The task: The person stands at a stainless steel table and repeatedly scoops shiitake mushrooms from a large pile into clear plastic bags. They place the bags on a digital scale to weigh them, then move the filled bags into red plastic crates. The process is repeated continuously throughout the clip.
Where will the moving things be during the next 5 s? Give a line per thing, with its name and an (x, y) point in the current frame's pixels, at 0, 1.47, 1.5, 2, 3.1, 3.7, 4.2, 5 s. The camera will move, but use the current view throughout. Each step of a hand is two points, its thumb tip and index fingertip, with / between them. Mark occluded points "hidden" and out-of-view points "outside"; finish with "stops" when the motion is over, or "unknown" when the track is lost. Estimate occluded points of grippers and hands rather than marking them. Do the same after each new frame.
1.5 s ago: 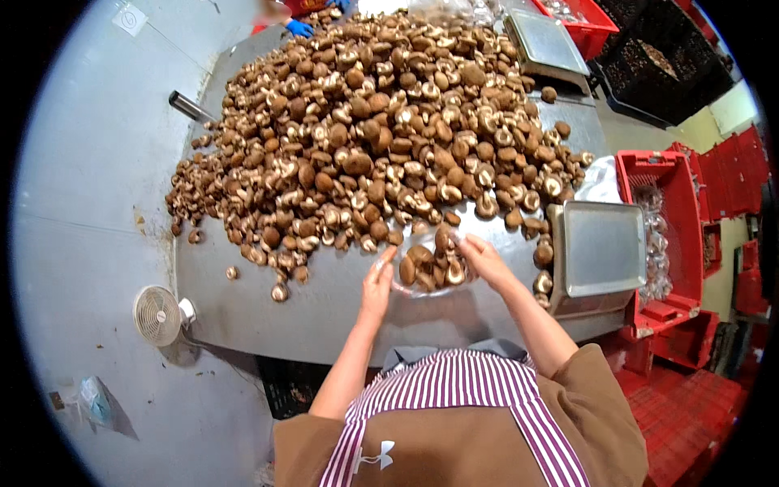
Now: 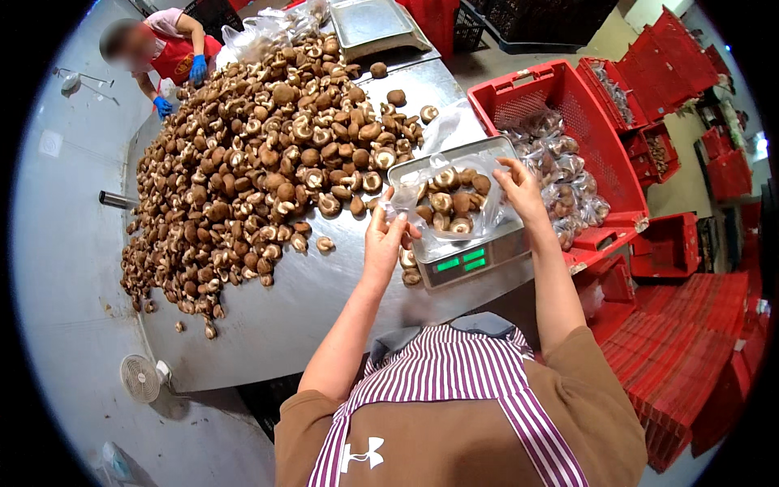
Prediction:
small brown shiitake mushroom: hidden (306, 230) (306, 230) (325, 221) hidden hidden hidden hidden
left hand: (403, 215)/(394, 192) (325, 237)/(295, 222) (324, 236)/(297, 221) (334, 224)/(317, 219) (420, 194)/(415, 178) (351, 262)/(348, 255) (413, 270)/(406, 245) (461, 212)/(468, 186)
right hand: (494, 175)/(497, 164) (514, 163)/(513, 134) (514, 164)/(513, 135) (511, 153)/(504, 134) (538, 176)/(533, 158) (506, 189)/(516, 150) (512, 194)/(518, 158) (499, 192)/(492, 174)

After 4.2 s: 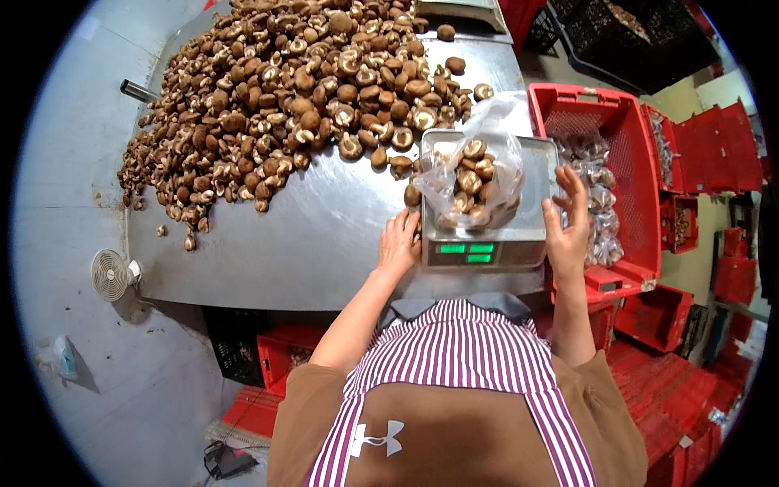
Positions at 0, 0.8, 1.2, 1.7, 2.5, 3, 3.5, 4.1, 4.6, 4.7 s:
clear plastic bag of mushrooms: (472, 180) (491, 183) (478, 188) (478, 188) (478, 188) (476, 186) (484, 189) (472, 188) (483, 193) (487, 193)
left hand: (415, 241)/(417, 213) (488, 200)/(505, 176) (460, 186)/(467, 165) (376, 199)/(371, 182) (386, 175)/(390, 158) (389, 167)/(386, 153) (467, 181)/(474, 153) (433, 169)/(430, 178) (443, 143)/(441, 161) (442, 141)/(442, 158)
right hand: (548, 201)/(567, 168) (535, 194)/(535, 173) (526, 213)/(546, 180) (519, 220)/(559, 188) (533, 257)/(566, 237) (513, 197)/(528, 184) (517, 211)/(537, 194) (494, 205)/(525, 188) (544, 196)/(533, 195) (541, 193)/(531, 193)

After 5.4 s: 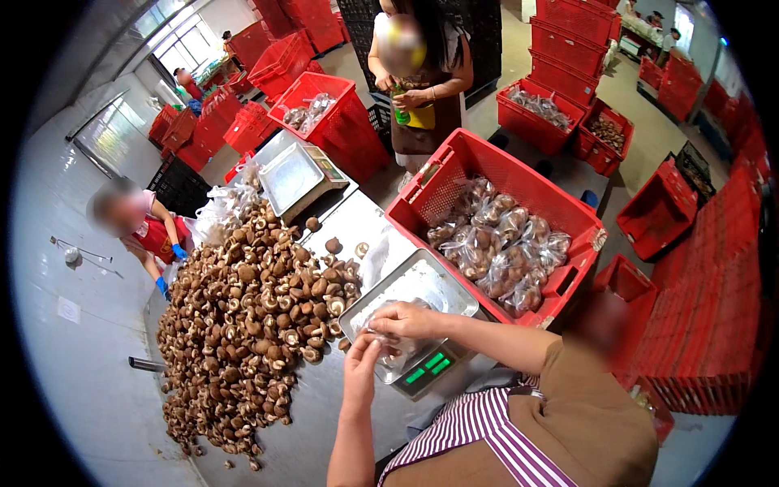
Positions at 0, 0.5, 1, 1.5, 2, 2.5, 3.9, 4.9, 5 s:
clear plastic bag of mushrooms: (399, 341) (384, 332) (380, 336) (397, 314) (440, 223) (450, 245) hidden hidden hidden
clear plastic bag: hidden hidden hidden hidden hidden hidden (382, 242) (419, 307) (419, 317)
left hand: (374, 342)/(379, 337) (344, 327)/(349, 330) (331, 331)/(338, 328) (441, 336)/(437, 319) (420, 330)/(418, 317) (403, 344)/(403, 337) (384, 266)/(380, 259) (398, 326)/(402, 329) (394, 333)/(399, 337)
right hand: (375, 328)/(372, 331) (400, 363)/(401, 357) (388, 334)/(392, 332) (411, 322)/(398, 298) (440, 201)/(442, 202) (453, 235)/(449, 230) (375, 220)/(372, 224) (441, 278)/(437, 278) (445, 268)/(442, 267)

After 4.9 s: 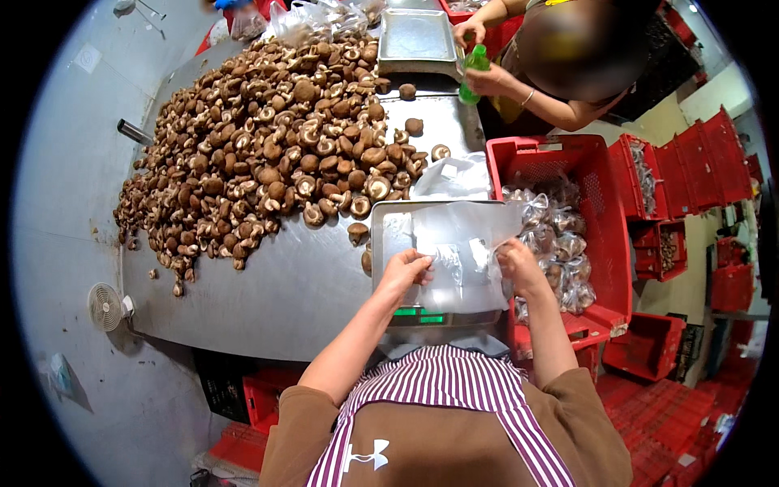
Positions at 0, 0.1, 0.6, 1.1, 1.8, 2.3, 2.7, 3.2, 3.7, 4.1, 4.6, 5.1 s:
clear plastic bag: (463, 256) (454, 264) (399, 294) (350, 296) (304, 320) (301, 296) (315, 301) (338, 312) (303, 316) (312, 287) (258, 267) (264, 243)
left hand: (430, 256)/(430, 262) (420, 261)/(421, 267) (393, 282)/(395, 283) (348, 293)/(349, 298) (296, 298)/(294, 285) (261, 280)/(260, 276) (264, 281)/(270, 279) (277, 295)/(285, 295) (264, 277)/(274, 276) (259, 289)/(270, 285) (220, 269)/(233, 262) (222, 225)/(237, 226)
right hand: (503, 247)/(498, 243) (512, 242)/(509, 238) (409, 290)/(409, 283) (355, 298)/(357, 298) (303, 302)/(312, 285) (353, 304)/(354, 290) (355, 299)/(358, 288) (394, 292)/(395, 279) (339, 331)/(333, 338) (366, 260)/(353, 255) (298, 245)/(288, 247) (292, 193)/(302, 205)

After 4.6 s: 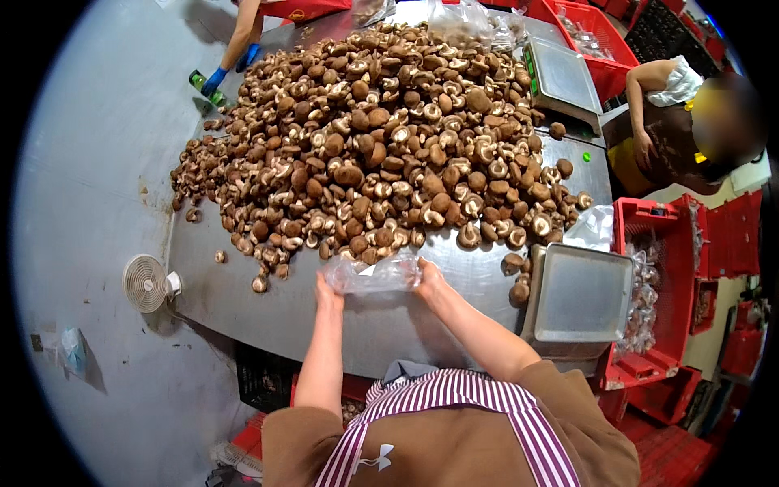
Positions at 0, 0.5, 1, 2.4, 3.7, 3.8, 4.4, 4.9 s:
clear plastic bag: (371, 274) (395, 259) (409, 262) (440, 297) (445, 289) (446, 290) (591, 303) (584, 298)
left hand: (321, 268)/(337, 262) (345, 222)/(356, 225) (374, 205)/(378, 214) (409, 281)/(416, 270) (399, 307)/(410, 295) (400, 308)/(411, 295) (549, 307)/(557, 276) (519, 249)/(514, 225)
right hand: (423, 258)/(411, 258) (448, 207)/(441, 218) (434, 206)/(433, 222) (474, 288)/(489, 271) (512, 277)/(504, 275) (513, 279)/(505, 277) (672, 315)/(674, 294) (629, 314)/(629, 301)

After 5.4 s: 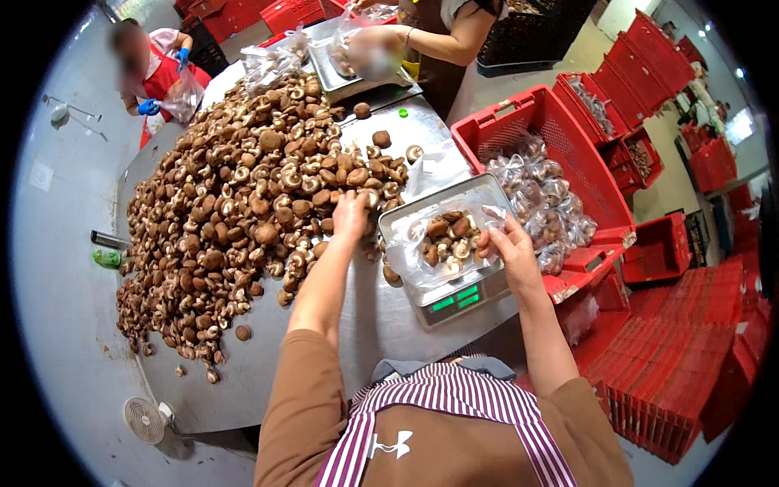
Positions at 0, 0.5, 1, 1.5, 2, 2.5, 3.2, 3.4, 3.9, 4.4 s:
large shiitake mushroom: (364, 198) (462, 225) (470, 236) (470, 236) (470, 236) (470, 236) (470, 236) hidden hidden hidden
brown shiitake mushroom: hidden hidden hidden hidden hidden (349, 213) (438, 239) hidden hidden hidden
left hand: (364, 210)/(367, 196) (449, 246)/(461, 217) (388, 247)/(389, 232) (344, 282)/(340, 275) (378, 256)/(368, 236) (357, 227)/(349, 208) (441, 266)/(437, 247) (453, 245)/(446, 223) (392, 255)/(371, 240) (387, 247)/(352, 248)
right hand: (491, 229)/(484, 214) (492, 218)/(482, 205) (529, 229)/(518, 220) (542, 233)/(532, 227) (553, 231)/(544, 225) (555, 239)/(547, 235) (526, 222)/(515, 216) (526, 226)/(516, 220) (491, 223)/(508, 174) (468, 223)/(483, 195)

